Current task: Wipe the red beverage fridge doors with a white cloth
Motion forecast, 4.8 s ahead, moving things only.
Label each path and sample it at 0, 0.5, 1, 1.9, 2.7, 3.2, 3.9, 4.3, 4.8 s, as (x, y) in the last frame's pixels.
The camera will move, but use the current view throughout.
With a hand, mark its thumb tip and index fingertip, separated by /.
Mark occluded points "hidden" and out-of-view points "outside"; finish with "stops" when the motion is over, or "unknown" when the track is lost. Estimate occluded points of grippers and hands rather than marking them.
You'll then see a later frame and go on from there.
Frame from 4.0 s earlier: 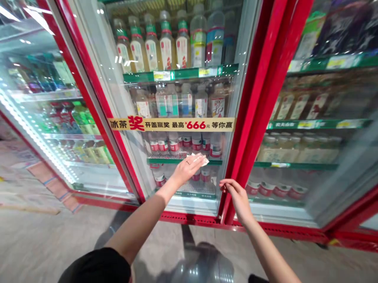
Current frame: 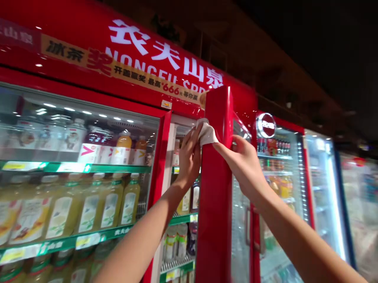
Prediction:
white cloth: (206, 132) (313, 136) outside outside outside outside (345, 141) (345, 141) (334, 143)
red-framed glass fridge door: (233, 200) (372, 221) (373, 230) (328, 193) (335, 201) (334, 202) (335, 201) (335, 199) (337, 199)
left hand: (198, 141)/(202, 123) (291, 144)/(303, 127) outside outside outside outside (337, 155)/(369, 140) (335, 155)/(367, 141) (323, 155)/(353, 143)
right hand: (212, 142)/(218, 144) outside outside outside outside outside outside outside/(371, 150) outside/(362, 156)

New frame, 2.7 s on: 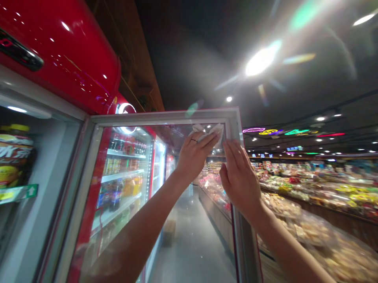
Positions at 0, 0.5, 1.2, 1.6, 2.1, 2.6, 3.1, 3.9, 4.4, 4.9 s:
white cloth: (211, 134) (196, 135) (175, 137) (175, 137) (170, 139) (163, 142) (157, 137) (141, 134) (131, 133) (118, 135)
left hand: (204, 146)/(218, 135) (189, 148)/(205, 134) (170, 151)/(186, 137) (169, 150)/(185, 138) (162, 151)/(179, 139) (156, 157)/(172, 144) (145, 151)/(166, 139) (129, 146)/(145, 132) (120, 147)/(135, 132) (110, 147)/(124, 133)
right hand: (224, 165)/(222, 140) (216, 165)/(210, 143) (208, 165)/(201, 145) (195, 167)/(189, 143) (194, 170)/(184, 149) (181, 173)/(171, 153) (179, 174)/(169, 156) (157, 176)/(150, 156) (154, 178)/(148, 160) (153, 180)/(147, 161)

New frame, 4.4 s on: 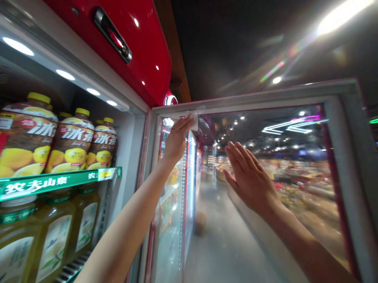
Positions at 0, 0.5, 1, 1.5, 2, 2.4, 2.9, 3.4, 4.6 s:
white cloth: (190, 121) (178, 124) (167, 122) (180, 129) (182, 133) (182, 140) (184, 143) (191, 141) (214, 136)
red-framed glass fridge door: (245, 197) (243, 192) (241, 190) (243, 196) (243, 196) (243, 196) (243, 196) (243, 196) (255, 204)
left hand: (179, 136)/(195, 120) (170, 136)/(184, 122) (163, 134)/(176, 120) (171, 144)/(185, 128) (172, 151)/(188, 132) (171, 157)/(188, 138) (173, 159)/(189, 142) (180, 157)/(198, 138) (203, 153)/(219, 135)
right hand: (224, 168)/(229, 147) (223, 170)/(228, 148) (222, 171)/(227, 149) (223, 171)/(227, 149) (224, 170)/(228, 148) (224, 170)/(228, 149) (222, 173)/(219, 154) (224, 174)/(218, 153) (252, 179)/(245, 157)

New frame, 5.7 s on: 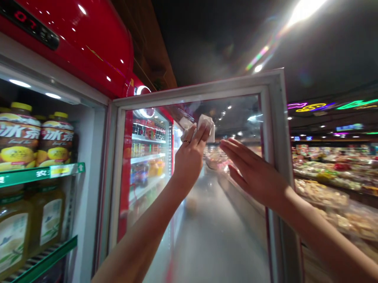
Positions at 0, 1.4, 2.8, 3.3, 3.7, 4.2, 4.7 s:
white cloth: (202, 129) (232, 118) (238, 124) (252, 131) (247, 136) (249, 139) (245, 135)
red-framed glass fridge door: (195, 189) (194, 189) (192, 199) (184, 191) stops
left hand: (194, 146)/(209, 128) (220, 138)/(242, 118) (250, 131)/(235, 118) (222, 163)/(228, 144) (218, 173)/(228, 155) (201, 176)/(210, 157) (193, 178)/(195, 159)
right hand: (230, 166)/(219, 143) (263, 169)/(249, 149) (242, 141)/(245, 115) (260, 136)/(249, 121) (247, 146)/(240, 132) (252, 150)/(238, 131) (246, 147)/(235, 131)

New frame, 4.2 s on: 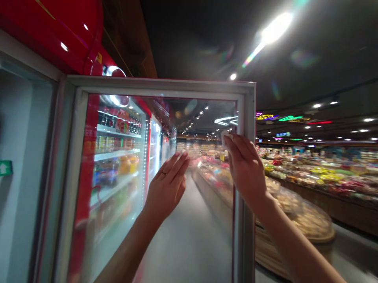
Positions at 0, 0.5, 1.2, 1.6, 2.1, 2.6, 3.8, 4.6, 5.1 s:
white cloth: (227, 139) (224, 136) (207, 140) (196, 136) (191, 140) (187, 139) (162, 135) (147, 143) (141, 142)
left hand: (181, 175)/(192, 156) (172, 177)/(176, 158) (173, 178)/(173, 159) (172, 179)/(174, 159) (172, 180)/(175, 159) (173, 180)/(176, 159) (142, 184)/(136, 165) (143, 185)/(138, 165) (142, 185)/(140, 164)
right hand: (229, 150)/(219, 131) (224, 147)/(216, 130) (211, 153)/(199, 139) (204, 150)/(190, 136) (198, 153)/(184, 138) (192, 152)/(179, 139) (171, 147)/(154, 132) (159, 156)/(139, 143) (154, 153)/(135, 144)

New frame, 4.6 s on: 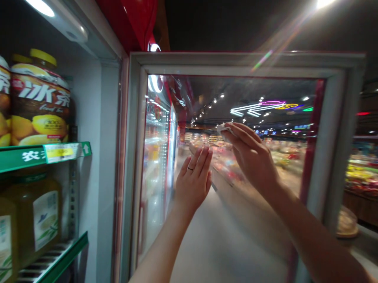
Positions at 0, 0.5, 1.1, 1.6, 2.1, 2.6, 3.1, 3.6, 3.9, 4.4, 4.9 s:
white cloth: (222, 128) (213, 127) (198, 131) (188, 132) (170, 130) (155, 133) (148, 131) (145, 131) (140, 139) (149, 141) (162, 144)
left hand: (207, 171)/(211, 151) (207, 172)/(212, 150) (191, 176)/(187, 157) (191, 176)/(189, 156) (190, 177)/(190, 156) (191, 177)/(190, 157) (158, 186)/(152, 166) stops
right hand: (233, 143)/(216, 128) (227, 139)/(207, 129) (212, 142)/(193, 131) (201, 142)/(184, 131) (185, 139)/(165, 133) (163, 137)/(147, 136) (161, 134)/(141, 133) (157, 137)/(141, 134) (152, 146)/(136, 143) (165, 147)/(144, 146) (180, 147)/(160, 148)

